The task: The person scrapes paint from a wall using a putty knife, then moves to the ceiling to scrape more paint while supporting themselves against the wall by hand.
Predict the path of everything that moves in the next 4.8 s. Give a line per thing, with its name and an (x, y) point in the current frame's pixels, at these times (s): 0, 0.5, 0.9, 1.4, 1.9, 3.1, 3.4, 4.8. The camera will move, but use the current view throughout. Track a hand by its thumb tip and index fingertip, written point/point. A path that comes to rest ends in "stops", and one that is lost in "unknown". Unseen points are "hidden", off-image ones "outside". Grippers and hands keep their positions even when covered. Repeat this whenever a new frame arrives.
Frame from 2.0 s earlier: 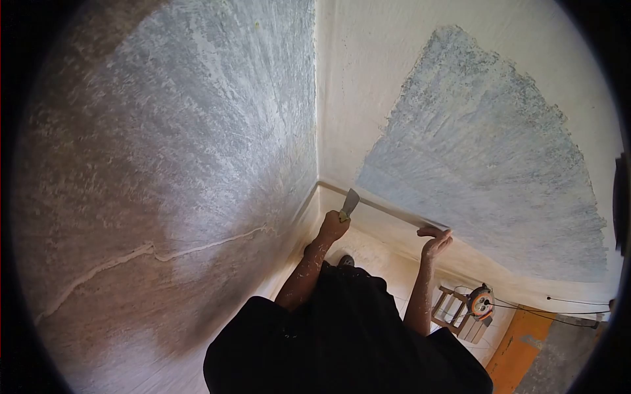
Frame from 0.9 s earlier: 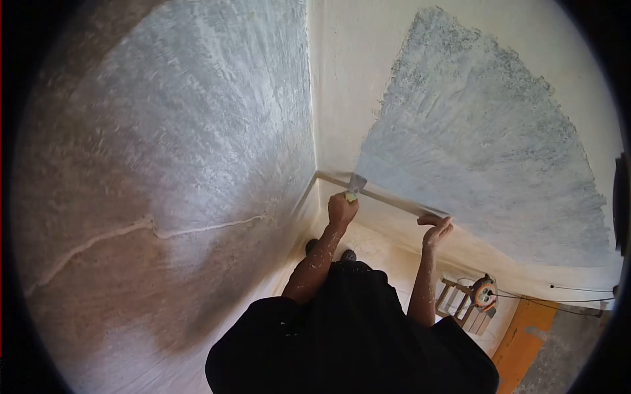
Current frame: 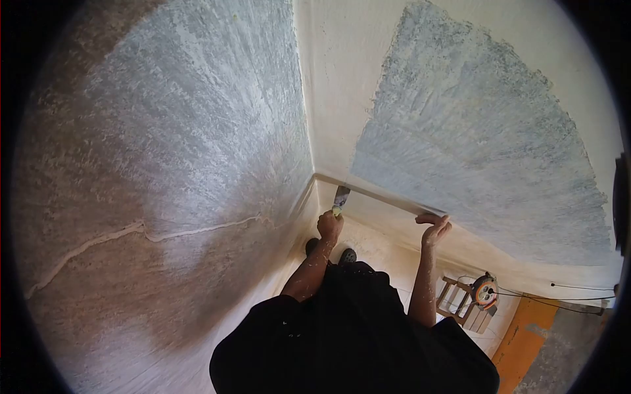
metal putty knife with yellow handle: (340, 200) (343, 201) (346, 200) (346, 200) (350, 204) (351, 204) (352, 205) (357, 200)
left hand: (341, 216)/(335, 215) (342, 212)/(336, 212) (346, 215)/(341, 214) (347, 214)/(342, 215) (353, 218)/(347, 224) (351, 215)/(344, 220) (354, 216)/(347, 222) (358, 204)/(351, 211)

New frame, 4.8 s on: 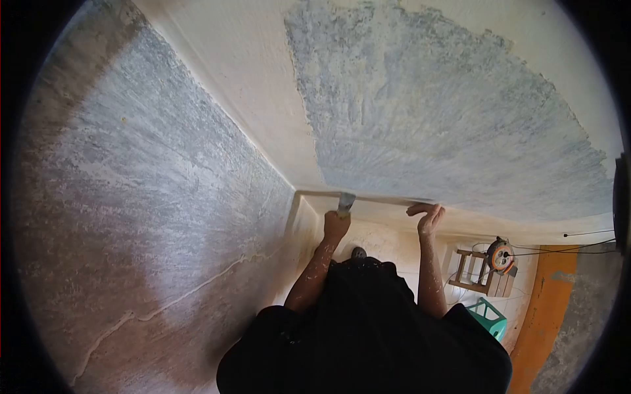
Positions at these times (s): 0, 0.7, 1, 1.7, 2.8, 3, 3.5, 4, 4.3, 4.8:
left hand: (347, 208)/(342, 217) (346, 221)/(341, 226) (348, 219)/(342, 225) (351, 223)/(344, 228) (344, 221)/(339, 227) (344, 220)/(339, 227) (345, 223)/(338, 229) (344, 221)/(338, 227) (342, 221)/(337, 226) (338, 219)/(333, 225)
right hand: (441, 200)/(413, 210) (406, 208)/(399, 209) (397, 205)/(394, 207) stops

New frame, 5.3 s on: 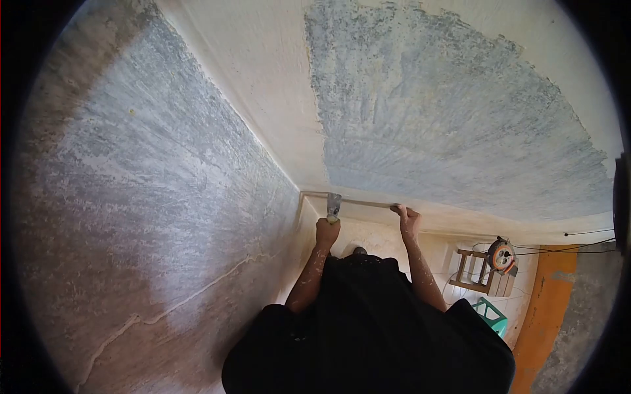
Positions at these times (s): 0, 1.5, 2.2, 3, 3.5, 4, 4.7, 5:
metal putty knife with yellow handle: (333, 207) (343, 208) (348, 209) (346, 209) (347, 210) (352, 208) (355, 209) (352, 213)
left hand: (336, 220)/(331, 225) (346, 222)/(340, 227) (350, 218)/(343, 223) (348, 220)/(343, 227) (351, 222)/(346, 227) (355, 219)/(349, 225) (359, 222)/(353, 227) (356, 226)/(350, 231)

